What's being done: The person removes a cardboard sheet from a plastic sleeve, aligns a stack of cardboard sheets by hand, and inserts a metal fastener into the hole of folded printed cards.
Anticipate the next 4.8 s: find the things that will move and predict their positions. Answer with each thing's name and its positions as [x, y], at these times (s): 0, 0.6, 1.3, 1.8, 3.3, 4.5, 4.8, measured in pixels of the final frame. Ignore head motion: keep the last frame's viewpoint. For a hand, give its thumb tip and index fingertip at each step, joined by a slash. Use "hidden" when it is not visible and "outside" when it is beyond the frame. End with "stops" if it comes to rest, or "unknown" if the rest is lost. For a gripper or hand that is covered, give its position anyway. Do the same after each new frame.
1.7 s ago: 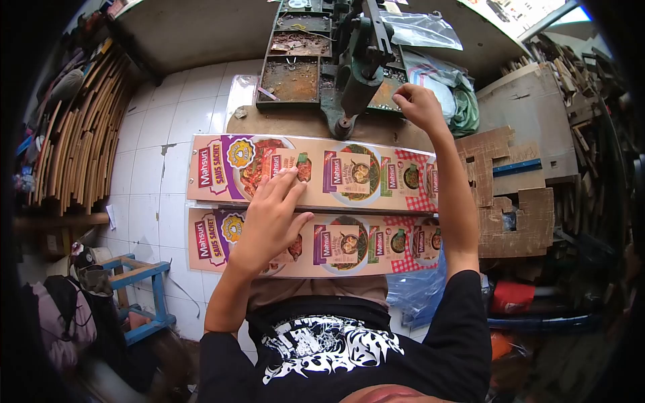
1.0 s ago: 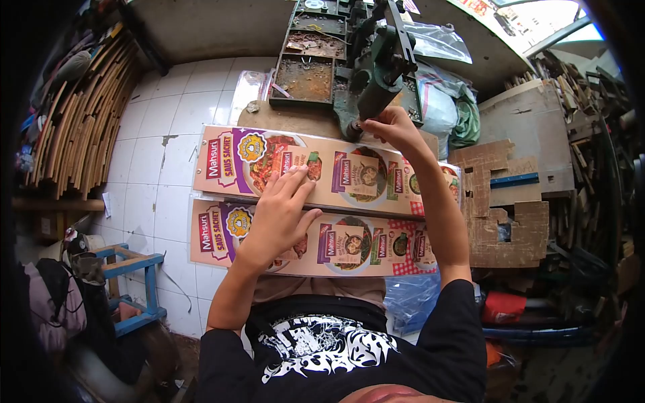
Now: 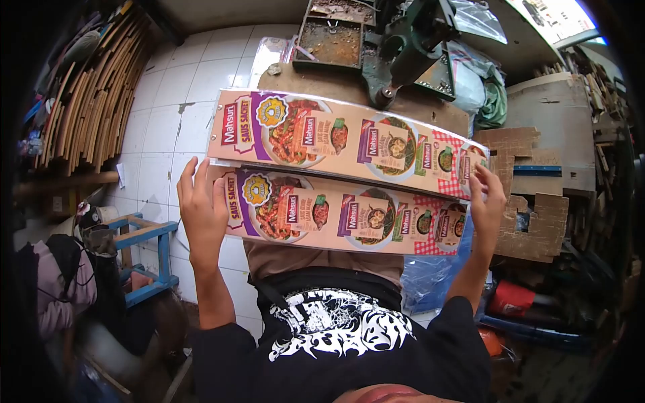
printed Mahsuri card in clear plastic sleeve: [338, 215] [336, 220] [400, 206] [422, 179] [392, 204] [417, 176] [417, 176]
left hand: [218, 181]/[210, 160] [198, 203]/[193, 193] [306, 126]/[317, 120] [358, 100]/[355, 100] [325, 143]/[326, 129] [350, 118]/[351, 120] [350, 118]/[350, 122]
right hand: [472, 180]/[477, 169] [471, 235]/[472, 230] [474, 240]/[481, 217] [475, 215]/[480, 199] [451, 245]/[451, 225] [471, 213]/[473, 199] [472, 213]/[473, 199]

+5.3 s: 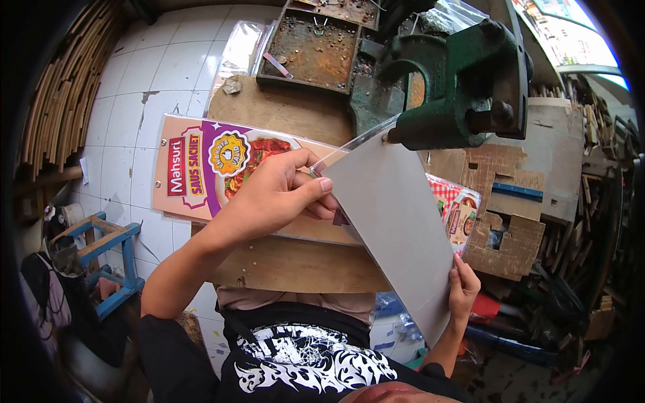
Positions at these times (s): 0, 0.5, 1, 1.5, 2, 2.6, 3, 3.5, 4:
printed Mahsuri card in clear plastic sleeve: [399, 230] [399, 231] [398, 232] [407, 250] [409, 255] [406, 251] [406, 252] [406, 249] [387, 272]
left hand: [327, 182]/[328, 183] [328, 182]/[326, 183] [328, 183]/[328, 184] [334, 186]/[332, 185] [335, 187]/[334, 183] [334, 186]/[333, 182] [334, 188]/[333, 183] [333, 187]/[330, 185] [332, 197]/[324, 200]
right hand: [451, 268]/[456, 255] [449, 269]/[453, 254] [452, 270]/[456, 254] [453, 272]/[456, 257] [452, 273]/[456, 257] [452, 272]/[455, 258] [451, 272]/[454, 257] [450, 270]/[453, 255] [432, 291]/[429, 287]

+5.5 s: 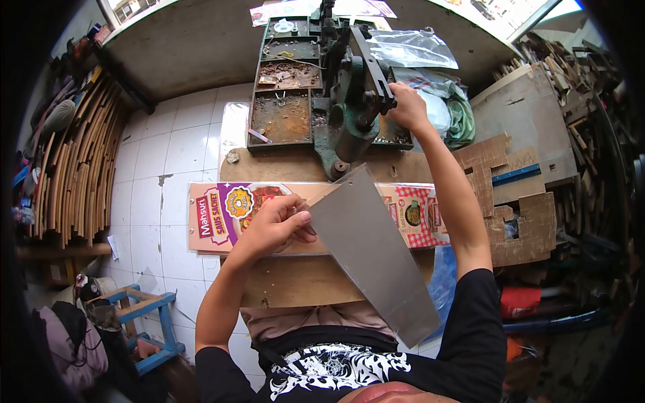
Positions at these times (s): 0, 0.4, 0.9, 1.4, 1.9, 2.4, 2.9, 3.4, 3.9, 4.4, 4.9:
printed Mahsuri card in clear plastic sleeve: [375, 254] [375, 258] [375, 263] [373, 263] [370, 262] [370, 264] [371, 263] [389, 259] [393, 234] stops
left hand: [309, 214]/[309, 218] [309, 215]/[310, 219] [308, 216]/[308, 219] [308, 218]/[309, 221] [308, 219]/[310, 223] [308, 218]/[309, 223] [307, 218]/[306, 220] [321, 206]/[319, 212] [325, 178]/[325, 184] stops
right hand: [383, 98]/[385, 96] [388, 108]/[384, 111] [390, 125]/[380, 121] [366, 144]/[360, 141] [346, 165]/[342, 158] [343, 170]/[337, 159] [401, 210]/[391, 195] [407, 236]/[409, 209] [409, 208]/[410, 182] stops

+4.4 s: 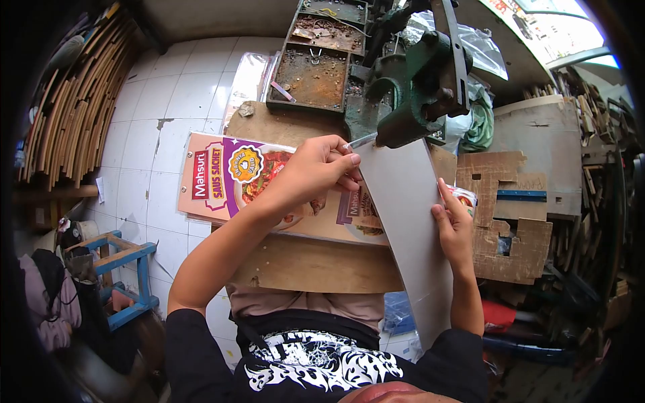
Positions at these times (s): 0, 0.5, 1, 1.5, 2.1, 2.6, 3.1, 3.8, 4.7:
printed Mahsuri card in clear plastic sleeve: [413, 234] [416, 234] [417, 232] [419, 232] [418, 231] [419, 249] [445, 275] [379, 275] [347, 211]
left hand: [357, 156]/[352, 161] [356, 154]/[351, 159] [357, 155]/[352, 159] [357, 155]/[353, 160] [356, 155]/[351, 160] [346, 174]/[347, 158] [391, 297]/[397, 262] [287, 363]/[296, 335] [161, 232]/[143, 222]
right hand: [434, 206]/[441, 180] [436, 205]/[442, 179] [435, 206]/[440, 180] [434, 204]/[439, 178] [434, 207]/[439, 182] [459, 250]/[472, 228] [477, 300]/[425, 316] [461, 304]/[431, 293] [487, 245]/[500, 231]

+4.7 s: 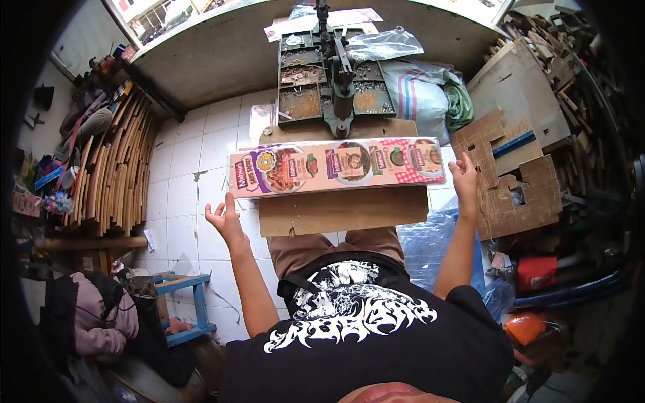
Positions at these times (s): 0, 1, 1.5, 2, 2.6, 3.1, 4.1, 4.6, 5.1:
stack of printed Mahsuri cards: [338, 168] [344, 171] [342, 154] [338, 158] [335, 156] [336, 156] [334, 163] stops
left hand: [228, 194]/[212, 202] [252, 166]/[250, 166] [241, 177]/[227, 157] [242, 167]/[228, 147] [231, 161]/[229, 147] [232, 160]/[230, 146] [223, 156]/[232, 156] [266, 140]/[270, 134] [267, 147]/[279, 140]
right hand: [451, 163]/[461, 153] [437, 157]/[434, 158] [448, 157]/[450, 145] [458, 155]/[449, 142] [456, 139]/[448, 136] [453, 139]/[446, 137] [454, 145]/[448, 144] stops

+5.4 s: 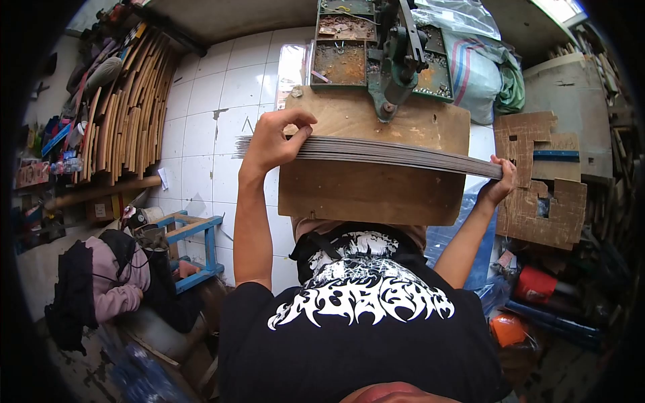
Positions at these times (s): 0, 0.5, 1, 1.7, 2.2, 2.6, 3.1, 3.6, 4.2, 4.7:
left hand: [307, 129]/[312, 122] [301, 113]/[299, 105] [305, 83]/[304, 76] [317, 79]/[320, 71] unknown

